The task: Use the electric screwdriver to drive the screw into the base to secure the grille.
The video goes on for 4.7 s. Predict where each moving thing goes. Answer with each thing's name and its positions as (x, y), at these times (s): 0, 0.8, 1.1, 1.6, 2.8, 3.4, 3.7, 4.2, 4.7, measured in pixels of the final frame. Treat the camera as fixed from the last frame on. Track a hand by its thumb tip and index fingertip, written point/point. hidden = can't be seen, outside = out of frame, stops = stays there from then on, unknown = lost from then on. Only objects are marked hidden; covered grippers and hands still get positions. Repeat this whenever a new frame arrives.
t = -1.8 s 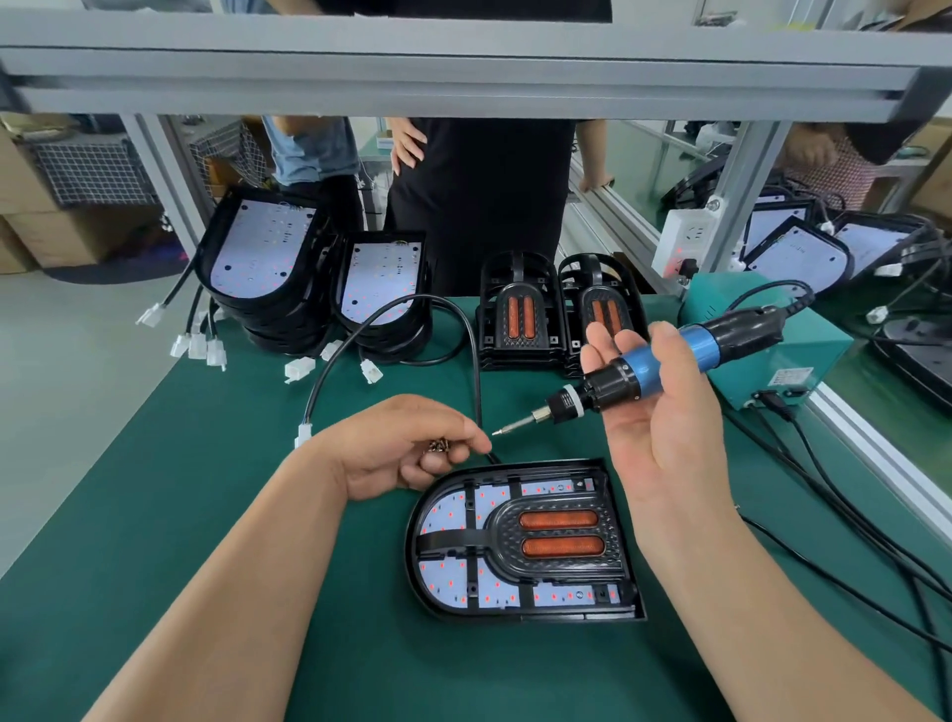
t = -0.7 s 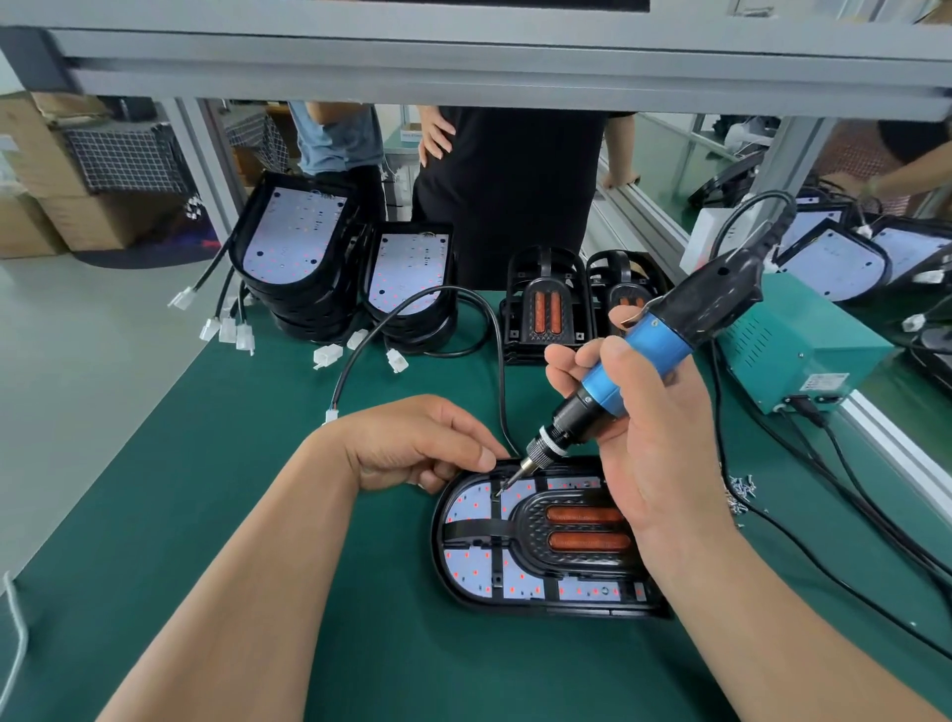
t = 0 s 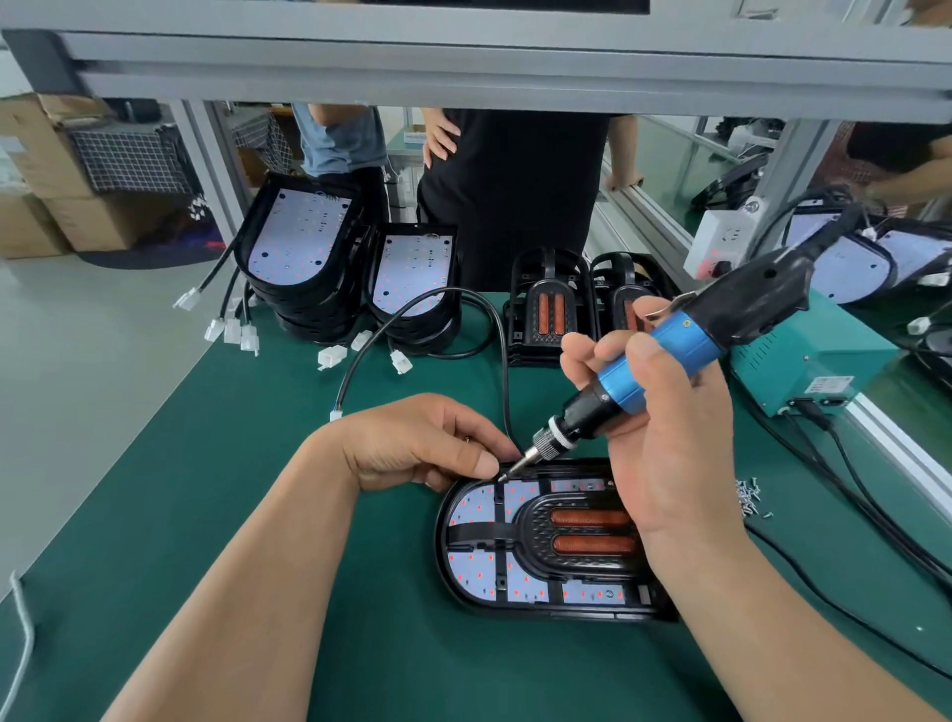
blue and black electric screwdriver: (665, 354) (695, 350) (693, 352) (695, 350) (651, 360) (636, 366) (617, 370) (601, 370) (686, 344)
small silver screw: (503, 478) (523, 439) (524, 441) (526, 436) (502, 486) (502, 492) (503, 492) hidden hidden
left hand: (495, 471)/(516, 462) (517, 454)/(514, 454) (517, 451)/(523, 454) (518, 442)/(524, 444) (485, 477)/(504, 475) (485, 476)/(506, 476) (487, 475)/(506, 476) (493, 479)/(505, 475) (483, 424)/(511, 418)
right hand: (627, 344)/(632, 324) (666, 330)/(677, 312) (667, 331)/(676, 316) (666, 328)/(680, 316) (607, 356)/(620, 322) (575, 375)/(586, 334) (556, 381)/(563, 331) (535, 389)/(541, 335) (650, 331)/(655, 301)

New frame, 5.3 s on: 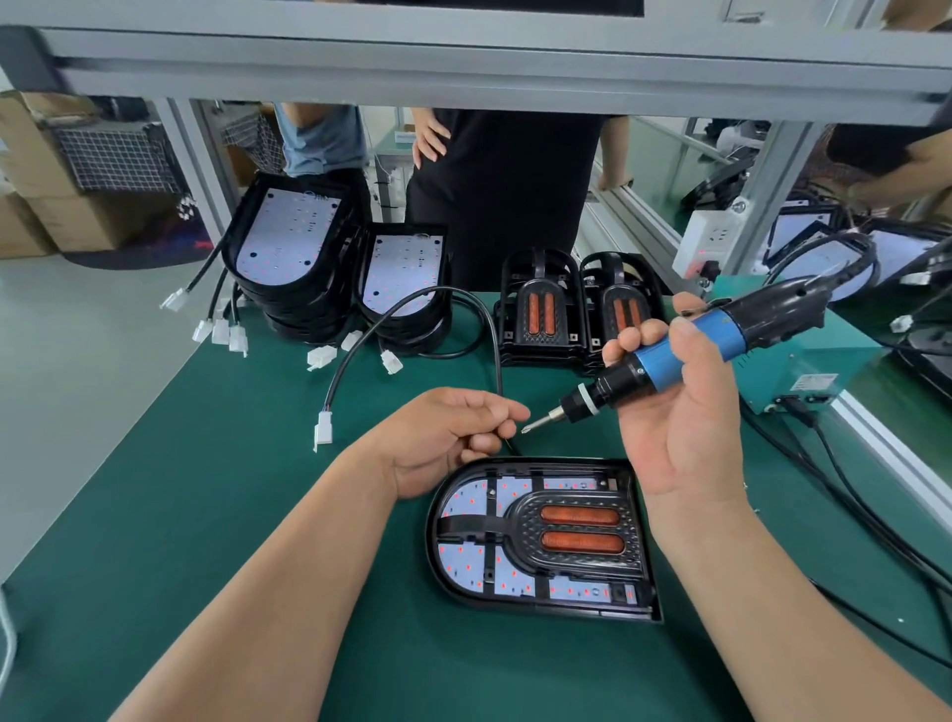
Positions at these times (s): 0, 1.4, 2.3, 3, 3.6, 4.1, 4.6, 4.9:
left hand: (505, 418)/(525, 421) (509, 439)/(530, 428) (514, 438)/(521, 430) (524, 430)/(520, 441) (518, 432)/(523, 440) (519, 436)/(525, 444) (502, 417)/(521, 429) (508, 446)/(509, 462)
right hand: (664, 325)/(669, 307) (661, 325)/(669, 317) (661, 326)/(670, 317) (660, 326)/(674, 314) (660, 325)/(675, 315) (662, 326)/(669, 326) (679, 325)/(672, 335) (675, 318)/(669, 319)

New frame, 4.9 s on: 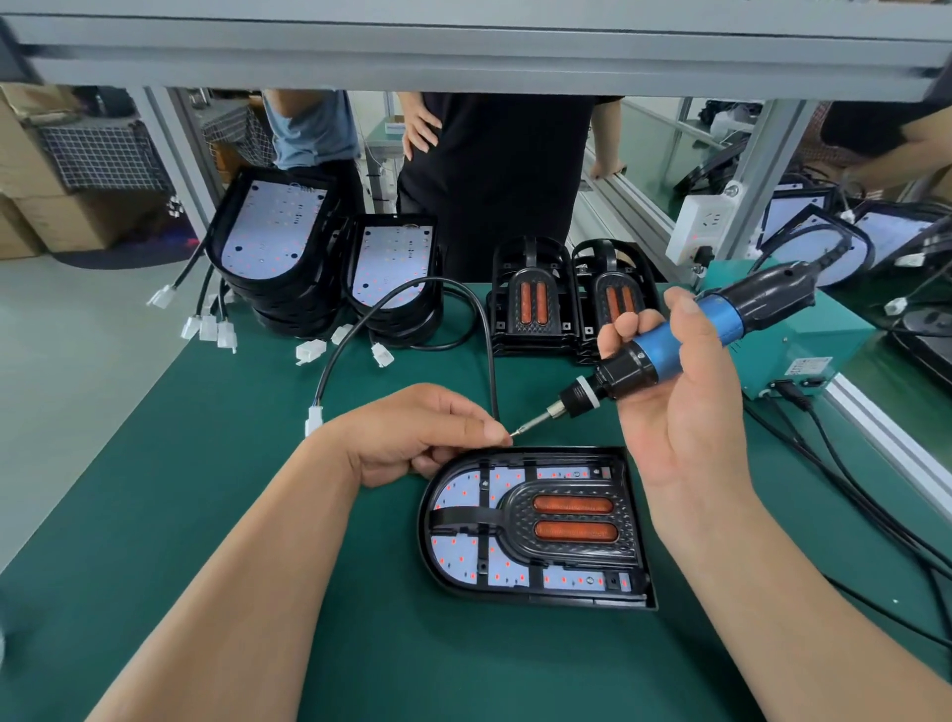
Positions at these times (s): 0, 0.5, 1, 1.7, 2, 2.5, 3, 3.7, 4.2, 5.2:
blue and black electric screwdriver: (687, 336) (636, 346) (606, 366) (684, 350) (686, 350) stops
small silver screw: (512, 436) (494, 528) (488, 549) (525, 432) (522, 431) (524, 429) (523, 429) (523, 429) (524, 427) (520, 441)
left hand: (500, 437)/(502, 453) (498, 463)/(510, 454) (500, 462)/(508, 458) (493, 442)/(516, 431) (513, 448)/(528, 440) (514, 440)/(519, 445) (512, 446)/(517, 451) (516, 446)/(516, 451) (514, 437)/(518, 444) (490, 445)/(506, 444)
right hand: (666, 303)/(661, 304) (585, 352)/(578, 317) (554, 382)/(545, 339) (674, 316)/(670, 312) (674, 316)/(669, 312) (672, 317)/(671, 311) (675, 315)/(673, 310) stops

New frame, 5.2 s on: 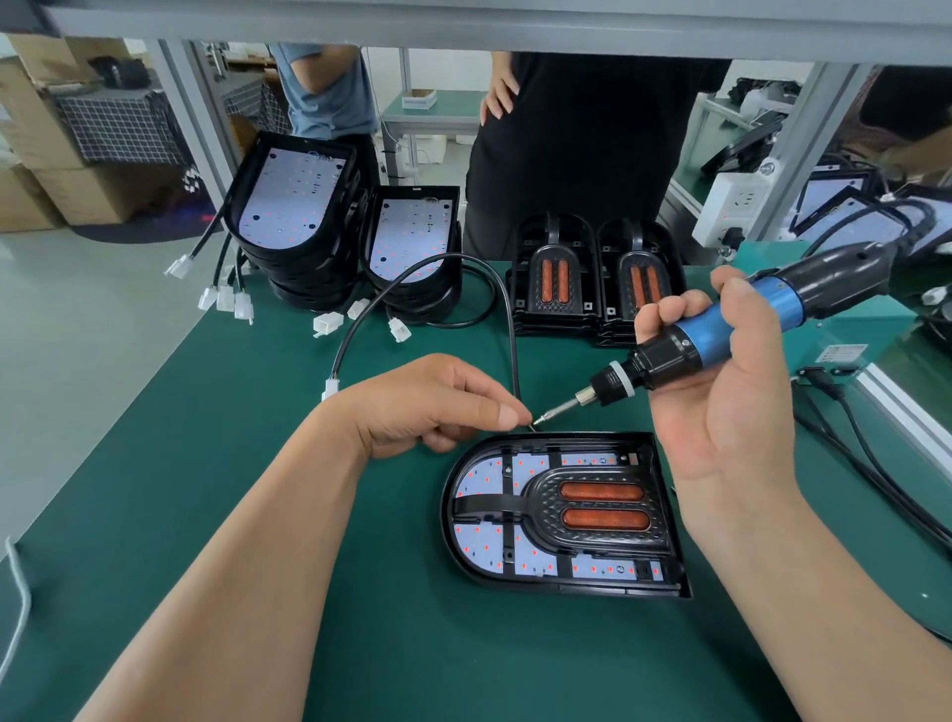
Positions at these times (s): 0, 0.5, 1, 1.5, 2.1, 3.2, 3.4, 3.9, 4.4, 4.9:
blue and black electric screwdriver: (724, 325) (681, 328) (646, 352) (642, 360) (639, 374) (715, 327) (725, 330) (729, 324) (717, 325) (709, 329)
small silver screw: (537, 421) (514, 521) (515, 541) (513, 549) (513, 553) stops
left hand: (509, 423)/(525, 423) (512, 440)/(528, 434) (515, 445)/(523, 445) (515, 445)/(523, 449) (513, 447)/(521, 453) (501, 398)/(531, 399) (517, 391)/(531, 393) (526, 410)/(550, 406) (529, 412)/(552, 408) (535, 416)/(550, 407)
right hand: (712, 287)/(707, 284) (616, 340)/(612, 301) (585, 375)/(571, 324) (574, 397)/(559, 339) (563, 401)/(552, 361) (694, 298)/(689, 276) (712, 294)/(714, 285) (719, 284)/(719, 285) (710, 289)/(707, 288) (711, 284)/(696, 297)

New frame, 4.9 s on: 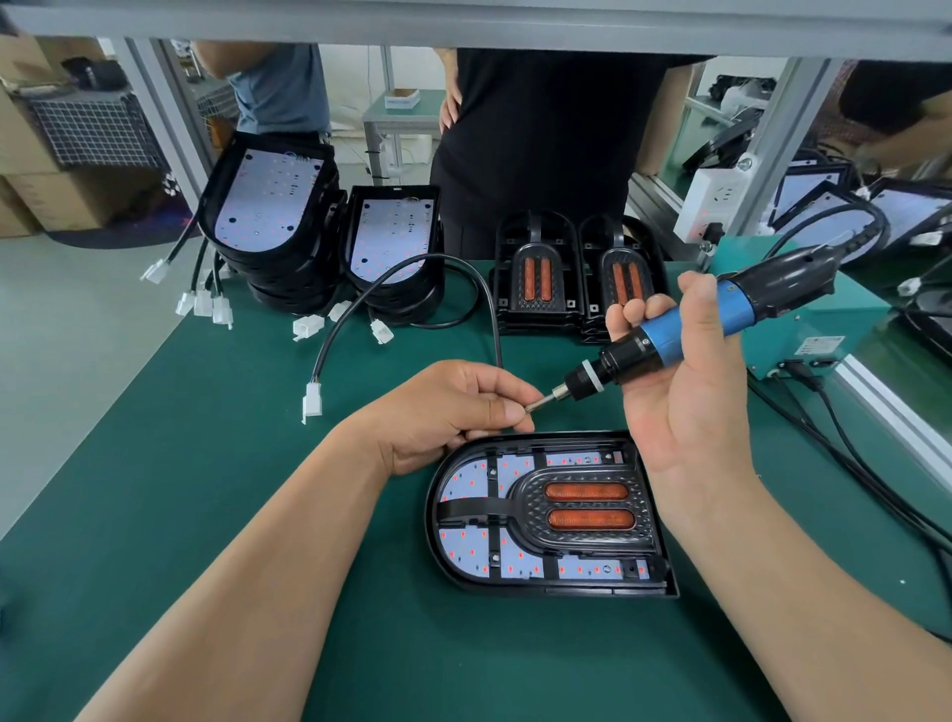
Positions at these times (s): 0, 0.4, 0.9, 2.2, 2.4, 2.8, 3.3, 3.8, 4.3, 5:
blue and black electric screwdriver: (687, 325) (685, 323) (712, 317) (770, 301) (755, 306) (729, 319) (737, 327) (767, 298) (890, 295) (777, 368)
black lamp base with orange-striped grille and cable: (550, 514) (550, 514) (550, 514) (519, 462) (519, 462) (520, 466) (519, 465) stops
small silver screw: (528, 409) (529, 408) (535, 401) (608, 490) (604, 495) (602, 502) (603, 505) hidden hidden hidden
left hand: (518, 415)/(533, 406) (519, 412)/(535, 406) (518, 394)/(531, 414) (487, 416)/(493, 409) (488, 417)/(492, 410) (487, 418)/(493, 410) (486, 418)/(492, 414) (491, 415)/(494, 408) stops
right hand: (688, 280)/(674, 292) (691, 280)/(668, 293) (723, 273)/(698, 284) (704, 306)/(688, 268) (690, 314)/(672, 276) (677, 321)/(641, 292) (661, 345)/(655, 327) (755, 264)/(682, 263) (895, 226)/(832, 262) (750, 392)/(783, 393)

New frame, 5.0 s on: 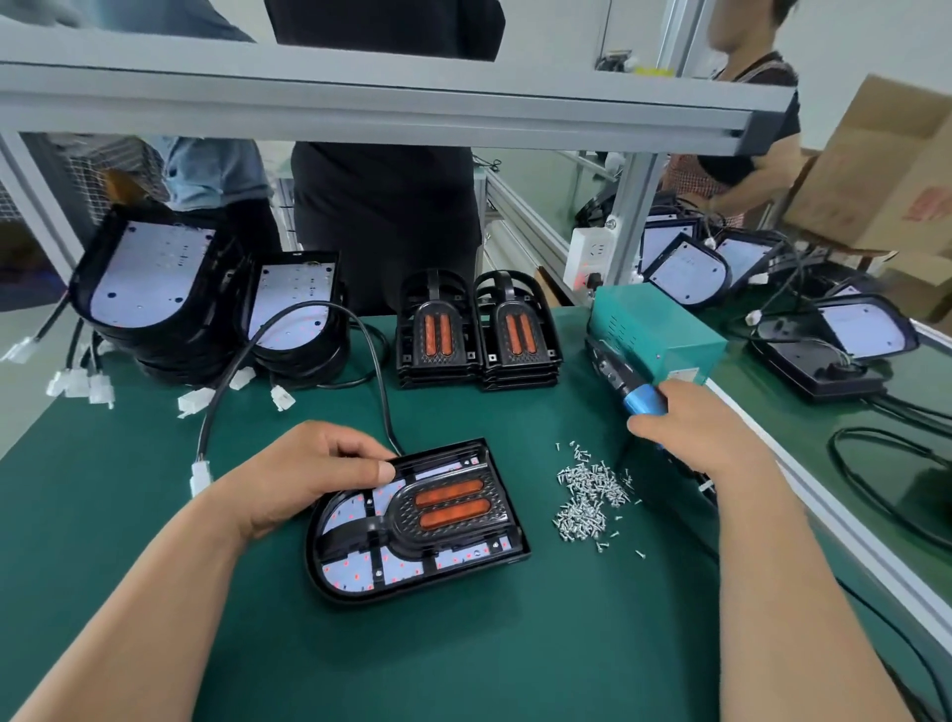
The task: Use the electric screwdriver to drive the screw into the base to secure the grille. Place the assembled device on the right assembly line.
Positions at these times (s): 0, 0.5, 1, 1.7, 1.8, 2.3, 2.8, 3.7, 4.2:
blue and black electric screwdriver: (646, 402) (641, 425) (650, 424) stops
black lamp base with orange-striped grille and cable: (416, 520) (419, 525) (425, 524) (419, 525) (419, 513) (423, 495) (440, 503) (796, 301) outside
black lamp base with white panel: (292, 302) (292, 302) (292, 302) (292, 302) (315, 305) (352, 307) stops
left hand: (392, 472)/(399, 469) (389, 444)/(394, 463) (220, 377)/(217, 373) (211, 376)/(217, 377) (216, 364)/(220, 354) (386, 440)/(392, 434) (355, 399)/(369, 413) (364, 407)/(362, 438) (364, 406)/(360, 434)
right hand: (631, 423)/(657, 422) (621, 401)/(656, 399) (486, 451)/(483, 424) (465, 448)/(449, 426) (464, 436)/(448, 413) (471, 422)/(455, 401) (479, 415)/(469, 414) (882, 299)/(862, 307) outside

